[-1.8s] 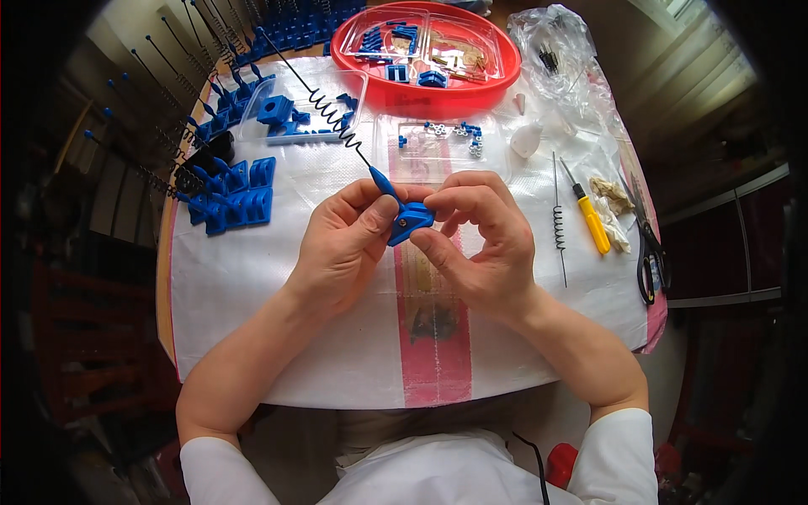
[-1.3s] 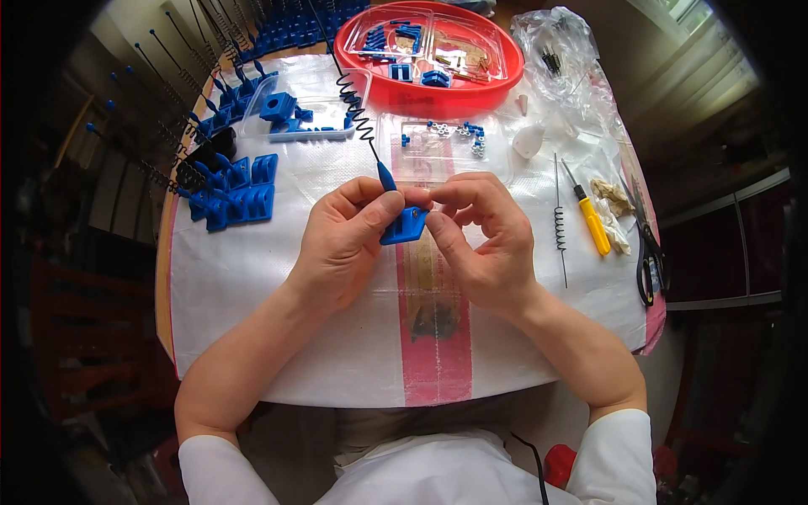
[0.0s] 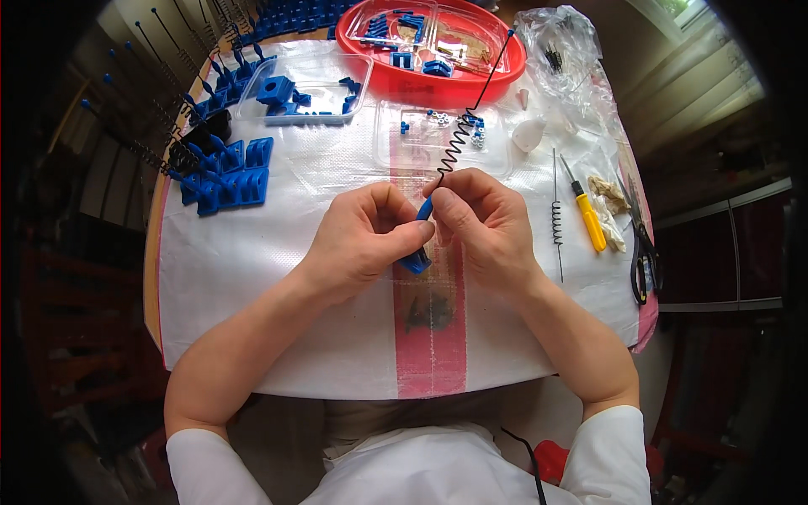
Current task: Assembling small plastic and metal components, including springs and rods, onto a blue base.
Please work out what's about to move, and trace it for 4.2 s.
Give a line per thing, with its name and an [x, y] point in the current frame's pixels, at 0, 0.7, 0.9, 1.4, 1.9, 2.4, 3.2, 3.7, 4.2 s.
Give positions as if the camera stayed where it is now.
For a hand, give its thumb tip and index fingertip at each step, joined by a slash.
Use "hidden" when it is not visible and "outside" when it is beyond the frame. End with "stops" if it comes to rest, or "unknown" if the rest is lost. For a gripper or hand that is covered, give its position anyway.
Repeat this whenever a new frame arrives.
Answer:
blue base with coiled spring antenna: [427, 208] [427, 201] [426, 200] [422, 202] [424, 203] [423, 203] [422, 185] [319, 126] [313, 125]
left hand: [430, 228]/[419, 222] [417, 215]/[414, 217] [415, 214]/[409, 211] [410, 207]/[411, 215] [411, 207]/[412, 218] [416, 211]/[415, 218] [403, 194]/[412, 203] [324, 138]/[331, 144] [321, 137]/[325, 142]
right hand: [438, 194]/[428, 195] [445, 190]/[436, 190] [445, 189]/[436, 185] [443, 191]/[436, 187] [441, 191]/[433, 191] [440, 193]/[431, 188] [438, 189]/[427, 174] [432, 207]/[429, 204] [426, 222]/[449, 245]

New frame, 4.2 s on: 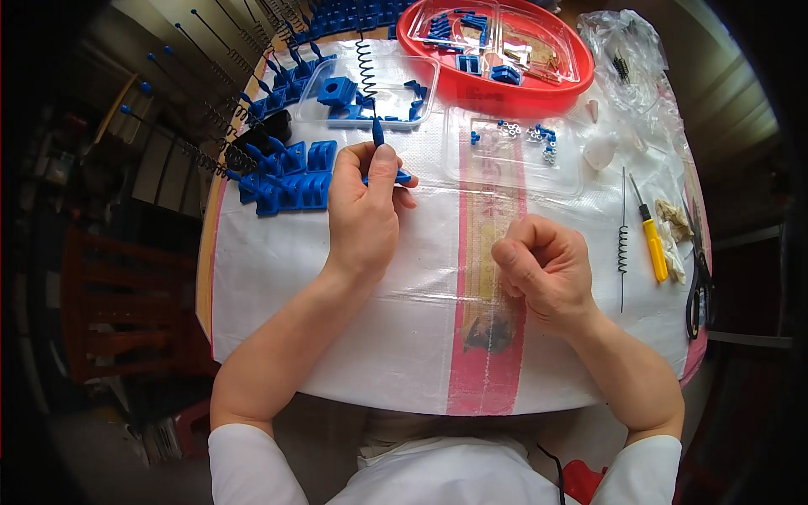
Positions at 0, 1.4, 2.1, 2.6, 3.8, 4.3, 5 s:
blue base with coiled spring antenna: [377, 133] [418, 145] [435, 163] [435, 166] [436, 168] [439, 166] [432, 158]
left hand: [386, 146]/[391, 150] [416, 162]/[442, 152] [438, 177]/[460, 176] [439, 180]/[461, 178] [444, 182]/[464, 185] [446, 180]/[466, 183] [439, 176]/[449, 171]
right hand: [494, 245]/[515, 269] [467, 295]/[510, 302] [430, 272]/[493, 260] [428, 264]/[487, 253] [434, 262]/[472, 250] [448, 255]/[496, 254] [470, 296]/[515, 304]

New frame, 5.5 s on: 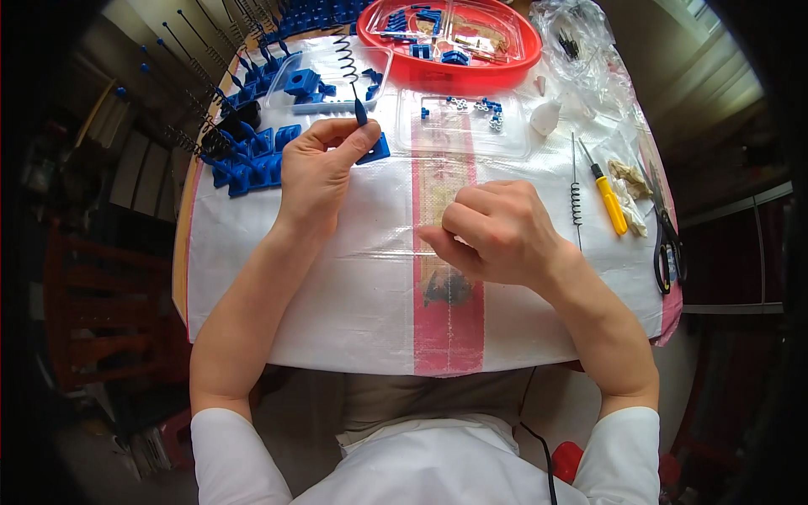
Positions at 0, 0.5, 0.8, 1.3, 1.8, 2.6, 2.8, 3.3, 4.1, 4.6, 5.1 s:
blue base with coiled spring antenna: [361, 114] [330, 91] [330, 123] [326, 124] stops
blue square slotted base: [273, 170] hidden hidden hidden hidden [278, 170] [302, 182] [385, 218] [379, 225] [388, 217] [398, 235]
left hand: [372, 128]/[370, 123] [344, 106]/[340, 99] [342, 133]/[335, 133] [339, 132]/[326, 132] [329, 131]/[313, 123] [287, 186]/[271, 162] [300, 191]/[291, 174] [397, 211]/[404, 177] [396, 230]/[403, 192] [422, 236]/[429, 197] [425, 242]/[426, 172]
right hand: [431, 233]/[466, 233] [429, 233]/[465, 235] [422, 243]/[461, 242] [423, 246]/[462, 248] [422, 246]/[458, 248] [417, 264]/[455, 262] [417, 263]/[456, 262] [428, 253]/[461, 254] [427, 259]/[463, 259] [433, 241]/[443, 227] [428, 260]/[410, 210]

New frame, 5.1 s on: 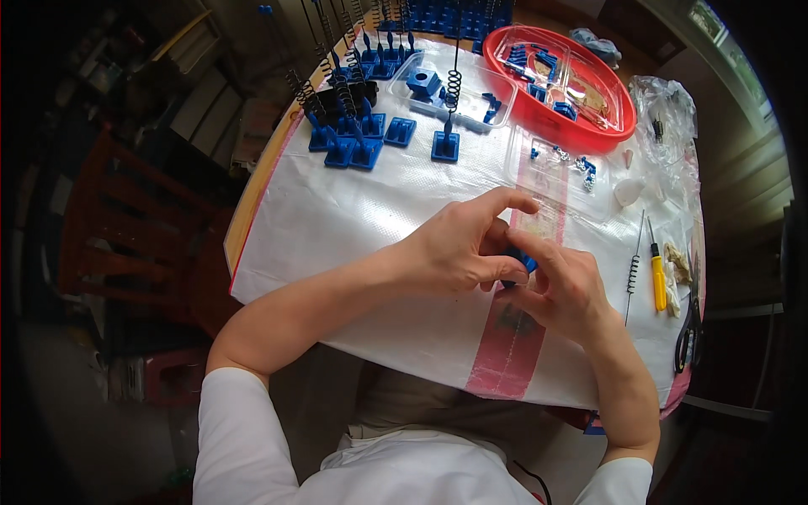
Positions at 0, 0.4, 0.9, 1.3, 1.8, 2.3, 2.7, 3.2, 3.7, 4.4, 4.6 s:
blue square slotted base: [520, 261] [518, 270] [512, 271] [511, 274] [508, 277] stops
blue base with coiled spring antenna: [314, 124] [314, 124] [315, 120] [307, 123] [256, 137] [250, 142] [256, 144] [272, 147] stops
left hand: [519, 272]/[532, 210] [392, 245]/[404, 224] [314, 128]/[314, 113] [310, 123]/[311, 119] [261, 135]/[268, 128] [244, 145]/[258, 132] [253, 150]/[260, 130] [279, 155]/[276, 133] stops
right hand: [510, 287]/[514, 239] [507, 292]/[520, 252] [503, 294]/[516, 256] [505, 297]/[516, 258] stops

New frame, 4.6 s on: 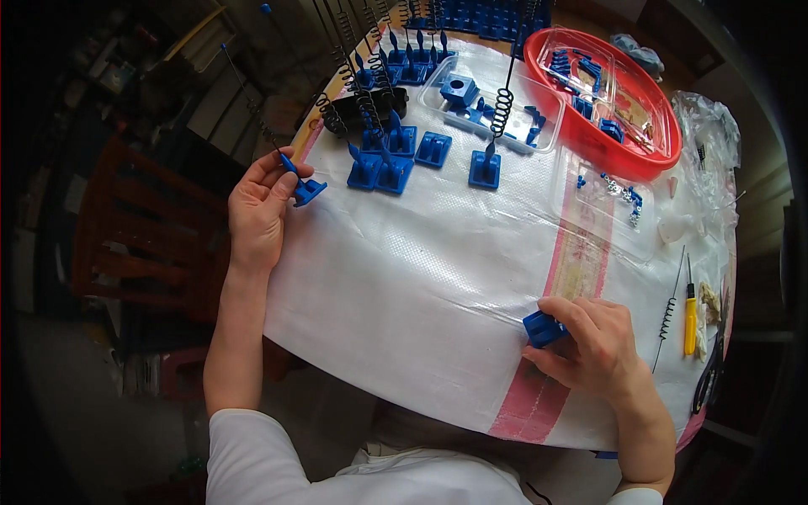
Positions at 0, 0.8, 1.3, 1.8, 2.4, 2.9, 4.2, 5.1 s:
blue square slotted base: [544, 328] [543, 329] [541, 328] [542, 326] [545, 310] [568, 272] [580, 278] [569, 232]
blue base with coiled spring antenna: [289, 165] [289, 168] [280, 158] [317, 129] [324, 125] [338, 134] stops
left hand: [291, 173]/[291, 150] [301, 176]/[289, 157] [286, 162]/[284, 151] [317, 134]/[321, 123] [324, 133]/[330, 116] [278, 157]/[280, 129] [586, 277]/[602, 256] [563, 232]/[577, 207]
right hand: [534, 349]/[547, 306] [534, 349]/[546, 308] [534, 350]/[547, 310] [535, 350]/[549, 311] [542, 334]/[558, 295] [569, 303]/[590, 258] [640, 104]/[636, 99] [641, 94]/[644, 88]

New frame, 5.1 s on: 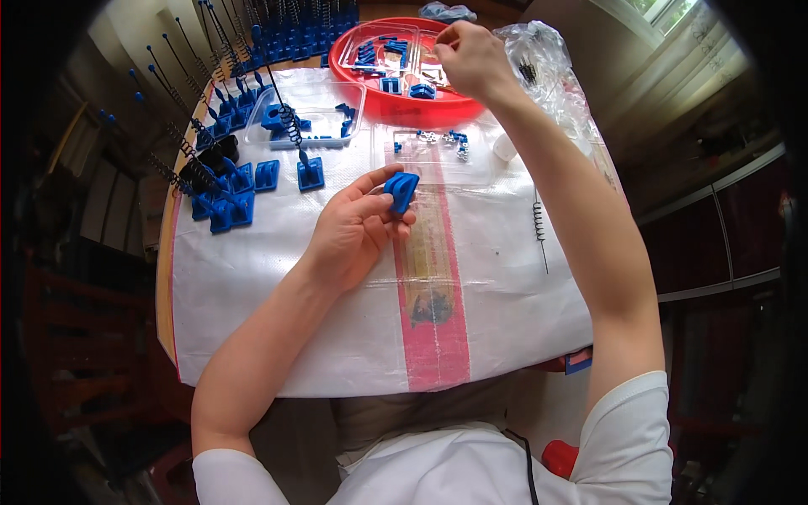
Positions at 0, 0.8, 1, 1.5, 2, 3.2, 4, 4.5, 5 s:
blue square slotted base: [400, 192] [411, 200] [407, 200] [409, 214] [398, 217] stops
small brass screw: hidden [432, 192] [423, 199] [424, 214] [414, 219] [409, 219] stops
small blue plastic stem: hidden hidden hidden hidden hidden hidden hidden [451, 37] [360, 184]
left hand: [388, 193]/[401, 168] [417, 212]/[423, 186] [414, 210]/[426, 183] [411, 221]/[421, 192] [395, 222]/[403, 182] [391, 64]/[385, 54] [384, 77]/[380, 61] [444, 44]/[453, 35] [363, 182]/[366, 167]
right hand: [438, 48]/[443, 41] [442, 195]/[441, 188] [440, 200]/[434, 191] [436, 217]/[432, 208] [421, 225]/[428, 218] [414, 222]/[425, 218] [412, 220]/[421, 215] stops

